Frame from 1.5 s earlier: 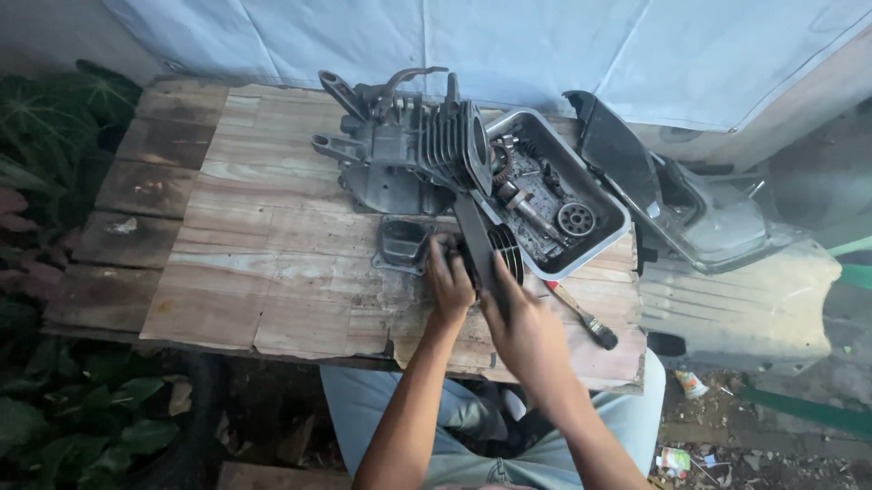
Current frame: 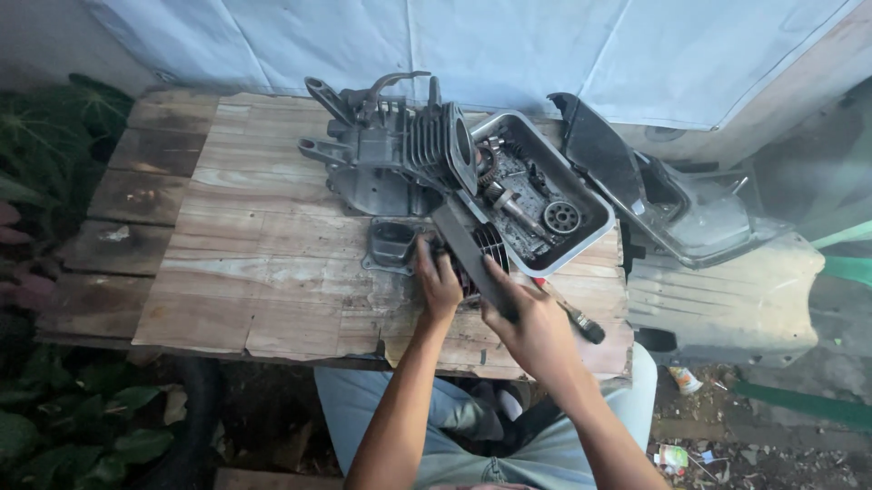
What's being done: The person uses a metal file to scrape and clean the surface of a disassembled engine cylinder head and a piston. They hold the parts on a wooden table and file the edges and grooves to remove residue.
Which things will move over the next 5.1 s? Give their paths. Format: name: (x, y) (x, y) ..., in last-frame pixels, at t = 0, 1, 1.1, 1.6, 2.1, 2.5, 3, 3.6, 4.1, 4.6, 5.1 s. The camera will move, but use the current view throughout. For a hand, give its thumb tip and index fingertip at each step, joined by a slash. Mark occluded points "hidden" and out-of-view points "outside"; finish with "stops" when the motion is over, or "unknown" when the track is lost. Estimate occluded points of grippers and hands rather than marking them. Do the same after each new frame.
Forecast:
flat metal file: (474, 257) (526, 251) (527, 251) (502, 256) (520, 254) (501, 270) (487, 265) (496, 273) (480, 265) (481, 255) (499, 246)
right hand: (483, 313)/(484, 262) (525, 297)/(535, 254) (528, 295)/(539, 255) (500, 300)/(511, 258) (514, 301)/(525, 257) (503, 315)/(514, 269) (493, 315)/(498, 270) (510, 323)/(515, 270) (488, 311)/(492, 266) (490, 308)/(490, 257) (502, 297)/(510, 253)

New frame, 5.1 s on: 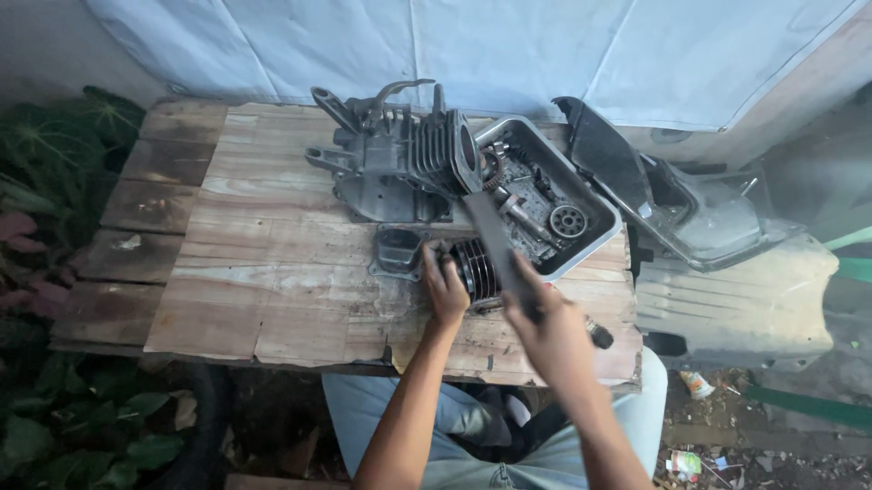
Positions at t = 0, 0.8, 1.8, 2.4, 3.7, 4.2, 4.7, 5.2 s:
flat metal file: (499, 250) (512, 274) (512, 265) (477, 275) (494, 269) (493, 270) (511, 265) (482, 275)
right hand: (503, 301)/(510, 258) (514, 320)/(519, 272) (509, 309)/(518, 261) (479, 322)/(486, 277) (494, 319)/(504, 270) (493, 316)/(502, 273) (507, 311)/(519, 261) (484, 327)/(492, 275)

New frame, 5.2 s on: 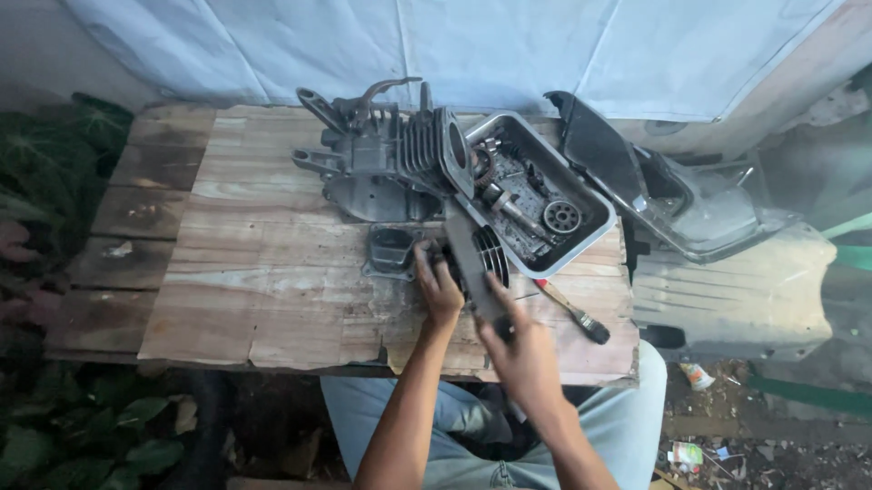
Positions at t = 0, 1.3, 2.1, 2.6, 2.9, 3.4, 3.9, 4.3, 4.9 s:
flat metal file: (474, 274) (508, 281) (498, 250) (498, 243) (521, 294) (530, 297) (539, 301) (531, 302) (499, 299)
left hand: (441, 259)/(437, 250) (444, 263)/(435, 242) (442, 251)/(447, 251) (441, 250)/(448, 246) (441, 256)/(436, 237) (499, 326)/(449, 248) (502, 297)/(443, 256) (507, 290)/(439, 273) (489, 309)/(439, 230)
right hand: (478, 326)/(485, 274) (511, 330)/(525, 283) (496, 294)/(506, 252) (497, 286)/(506, 242) (523, 345)/(537, 296) (536, 349)/(545, 304) (546, 356)/(554, 308) (539, 358)/(548, 310) (499, 355)/(514, 305)

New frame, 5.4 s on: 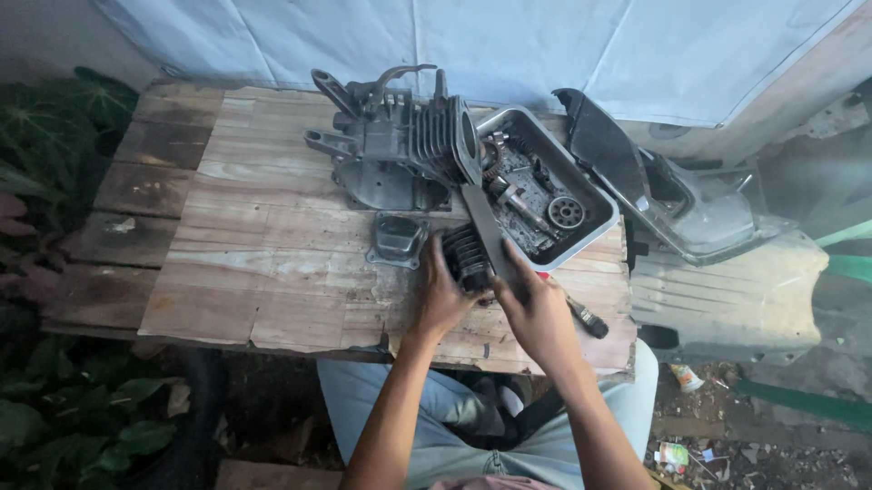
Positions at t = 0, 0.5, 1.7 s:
flat metal file: (490, 240) (515, 285) (513, 296)
right hand: (495, 287)/(503, 243) (514, 339)/(527, 288) (526, 358)/(534, 304)

